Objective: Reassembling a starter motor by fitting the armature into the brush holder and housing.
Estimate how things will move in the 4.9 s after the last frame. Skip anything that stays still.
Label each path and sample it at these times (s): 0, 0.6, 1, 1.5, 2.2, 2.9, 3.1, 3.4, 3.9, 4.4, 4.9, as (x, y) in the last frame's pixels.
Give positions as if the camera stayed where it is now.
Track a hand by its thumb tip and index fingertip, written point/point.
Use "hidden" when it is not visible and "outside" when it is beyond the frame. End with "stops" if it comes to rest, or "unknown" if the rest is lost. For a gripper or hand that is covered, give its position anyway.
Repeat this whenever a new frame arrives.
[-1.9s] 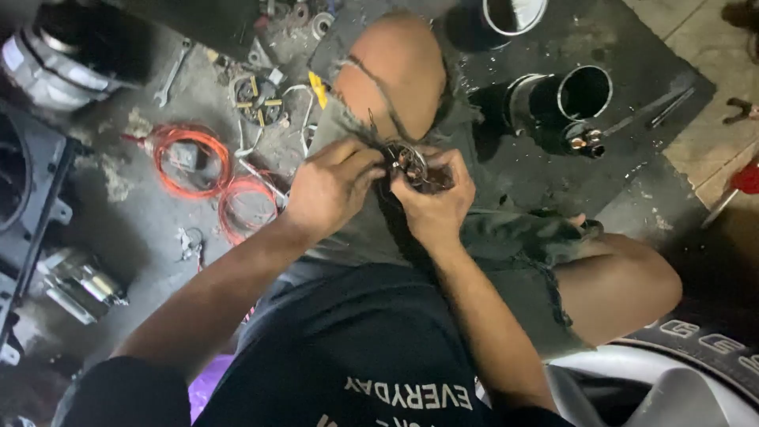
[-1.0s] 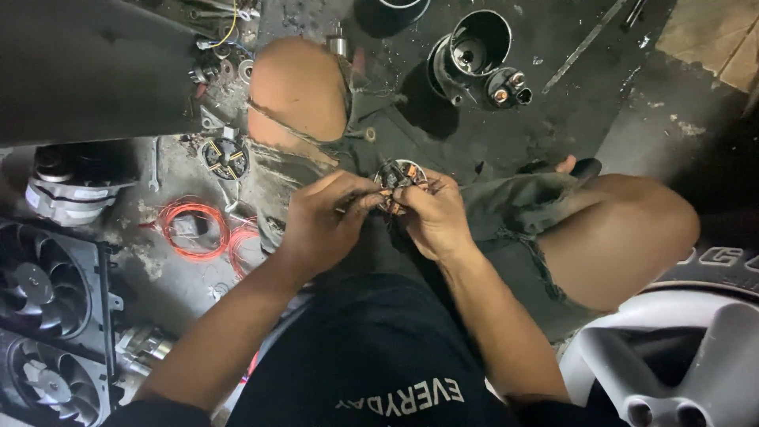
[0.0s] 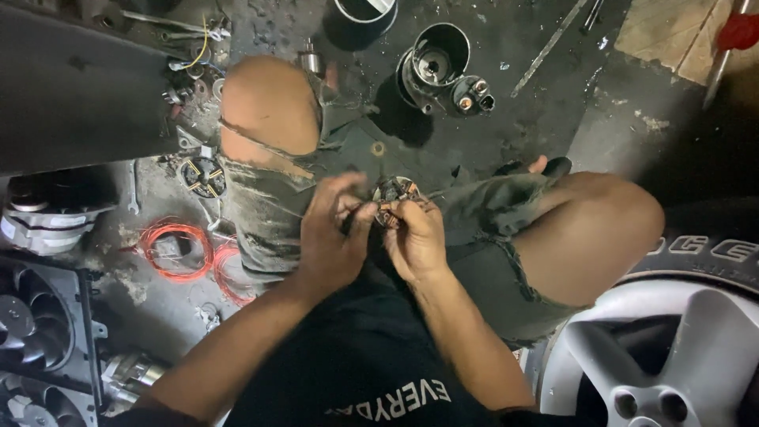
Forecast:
round brush holder with copper brushes: (396, 199) (411, 196) (414, 195) (416, 196) (462, 233) (450, 224) (449, 227) (452, 229) (475, 269) (455, 217) (459, 228)
small dark pliers: hidden hidden (393, 194) (394, 194) (408, 217) (436, 208) (433, 212) (435, 210) (419, 234) (426, 225) (434, 216)
left hand: (370, 202)/(360, 178) (372, 238)/(403, 263) (380, 218)/(397, 203) (380, 204)/(384, 207) (406, 233)/(418, 215) (411, 238)/(428, 233) (414, 247)/(428, 231) (401, 243)/(425, 231) (420, 248)/(417, 252) (388, 269)/(424, 257) (428, 233)/(434, 232)
right hand: (390, 204)/(398, 209) (406, 200)/(412, 198) (402, 197)/(410, 196) (403, 204)/(410, 197) (443, 238)/(449, 212) (440, 222)/(442, 216) (440, 225)/(449, 227) (444, 232)/(459, 236) (430, 264)/(458, 257) (451, 223)/(451, 201) (445, 232)/(449, 218)

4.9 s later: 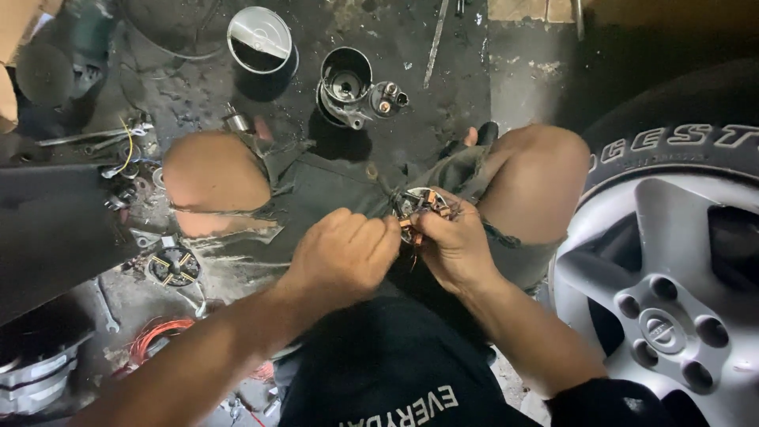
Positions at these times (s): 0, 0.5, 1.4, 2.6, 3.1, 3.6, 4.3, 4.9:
round brush holder with copper brushes: (421, 213) (454, 269) (427, 228) (438, 230) (416, 232) (403, 249) (411, 242) (410, 239)
small dark pliers: (394, 210) (392, 259) hidden (382, 245) (367, 220) (370, 245) hidden hidden
left hand: (394, 227)/(399, 224) (390, 265)/(399, 264) (408, 289)/(421, 271) (395, 247)/(389, 238) (385, 226)/(391, 215) (381, 247)/(390, 217) (392, 240)/(395, 230) (388, 236)/(398, 233)
right hand: (412, 223)/(411, 209) (414, 293)/(431, 251) (421, 237)/(427, 228) (422, 248)/(430, 224) (415, 242)/(406, 227) (394, 241)/(388, 248) (409, 238)/(391, 230) (411, 238)/(392, 226)

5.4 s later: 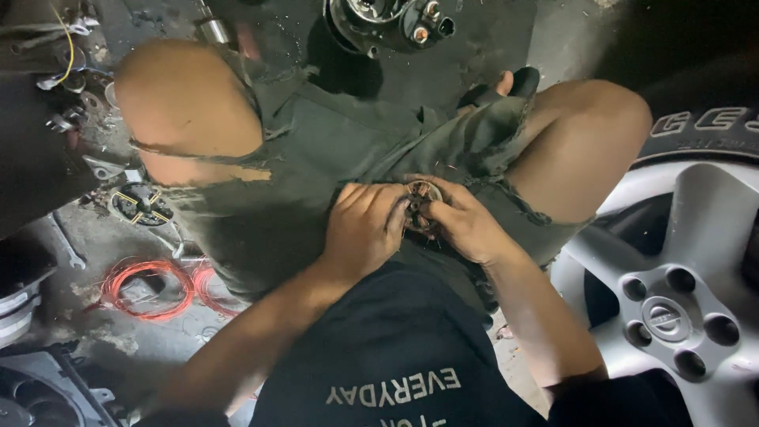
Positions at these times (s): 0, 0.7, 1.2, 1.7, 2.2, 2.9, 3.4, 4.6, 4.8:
round brush holder with copper brushes: (421, 206) (422, 206) (420, 208) (415, 209) (414, 218) (410, 178) (425, 196) (227, 184) (221, 184)
left hand: (405, 201)/(405, 191) (402, 212)/(408, 209) (402, 220)/(394, 205) (393, 219)/(383, 209) (393, 217)/(388, 214) (391, 199)/(390, 203) (394, 229)/(388, 213) (223, 214)/(237, 195) (215, 213)/(225, 196)
right hand: (422, 206)/(399, 185) (413, 212)/(394, 196) (416, 215)/(399, 204) (407, 218)/(396, 204) (430, 220)/(389, 197) (401, 193)/(404, 200) (420, 206)/(426, 209) (249, 212)/(238, 201) (251, 222)/(253, 220)

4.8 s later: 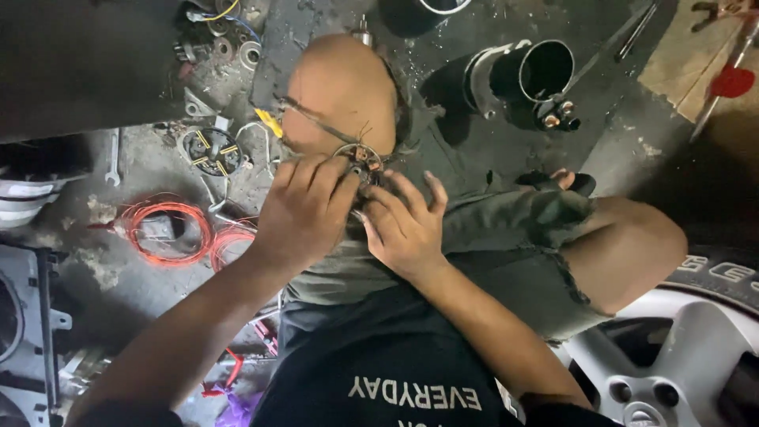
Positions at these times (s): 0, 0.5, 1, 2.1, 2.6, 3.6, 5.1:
round brush holder with copper brushes: (358, 167) (325, 152) (320, 166) (320, 146) (328, 148) (346, 144) (356, 179)
starter motor armature: (364, 38) (364, 38) (364, 38) (231, 93) (321, 179) (334, 174) (328, 200)
left hand: (351, 189)/(356, 178) (302, 170)/(319, 165) (239, 44)/(243, 62) (252, 119)/(216, 66) (316, 199)/(314, 175) (337, 189)/(317, 150) (314, 223)/(303, 193)
right hand: (363, 208)/(364, 207) (333, 175)/(329, 180) (322, 190)/(328, 177) (324, 168)/(333, 171) (331, 170)/(344, 175) (344, 176)/(374, 160) (323, 234)/(374, 127)

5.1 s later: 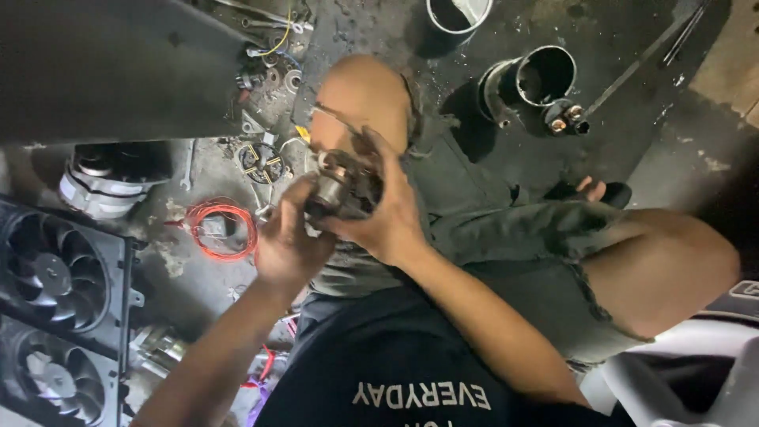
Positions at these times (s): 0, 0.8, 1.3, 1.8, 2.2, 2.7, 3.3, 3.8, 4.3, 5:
round brush holder with copper brushes: (351, 173) (481, 259) (480, 270) (483, 255) (484, 253) (491, 264) (479, 263) (478, 258) (472, 263) (438, 271)
starter motor armature: (328, 193) (464, 277) (455, 288) (469, 273) (469, 277) (466, 277) (458, 277) (456, 272) (451, 276) (424, 291)
small dark pliers: hidden hidden (461, 230) (462, 239) (463, 246) (478, 229) (461, 232) (448, 235) hidden hidden
left hand: (323, 218)/(309, 187) (471, 252)/(468, 251) (468, 238)/(478, 237) (476, 271)/(459, 275) (487, 244)/(473, 242) (492, 234)/(493, 240) (477, 258)/(488, 259) (459, 232)/(458, 235) (453, 242)/(460, 252) (386, 273)/(393, 270)
right hand: (319, 221)/(369, 128) (440, 286)/(488, 250) (447, 305)/(480, 255) (443, 283)/(487, 245) (450, 266)/(492, 245) (452, 290)/(501, 246) (436, 291)/(476, 246) (444, 295)/(484, 245) (437, 298)/(474, 251) (418, 314)/(435, 262)

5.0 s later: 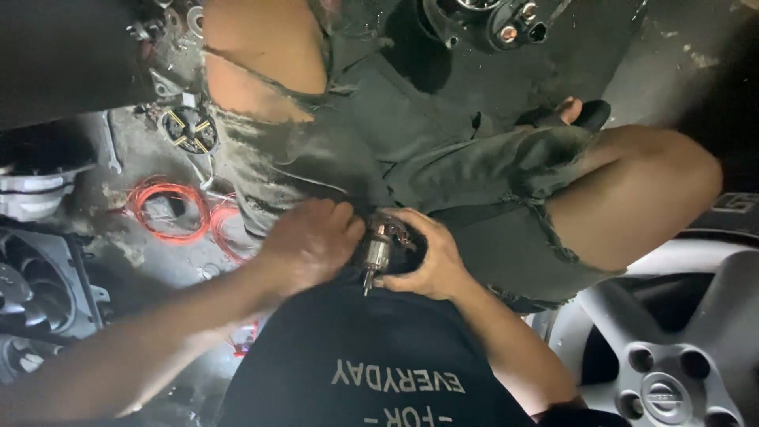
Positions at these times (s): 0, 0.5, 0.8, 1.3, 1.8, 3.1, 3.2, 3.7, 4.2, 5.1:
round brush holder with copper brushes: (390, 230) (373, 248) (395, 225) (362, 234) (373, 231) (378, 221) (386, 221) (372, 225) (370, 225) (371, 234)
starter motor armature: (377, 254) (368, 274) (408, 247) (357, 263) (359, 250) (363, 247) (365, 246) (360, 249) (357, 250) (354, 254)
small dark pliers: hidden (348, 249) (286, 284) hidden hidden hidden hidden hidden hidden hidden
left hand: (338, 238)/(346, 234) (341, 262)/(345, 260) (240, 263)/(249, 259) (322, 227)/(331, 197) (343, 224)/(360, 201) (356, 189)/(366, 170) (381, 209)/(377, 191) (347, 202)/(353, 202) (364, 178)/(371, 160) (386, 199)/(414, 176)
right hand: (373, 280)/(387, 220) (367, 301)/(362, 230) (423, 256)/(402, 203) (353, 292)/(358, 231) (352, 263)/(354, 213) (366, 260)/(381, 197) (363, 264)/(387, 169) (356, 271)/(365, 196) (350, 268)/(370, 191) (350, 255)/(356, 222)

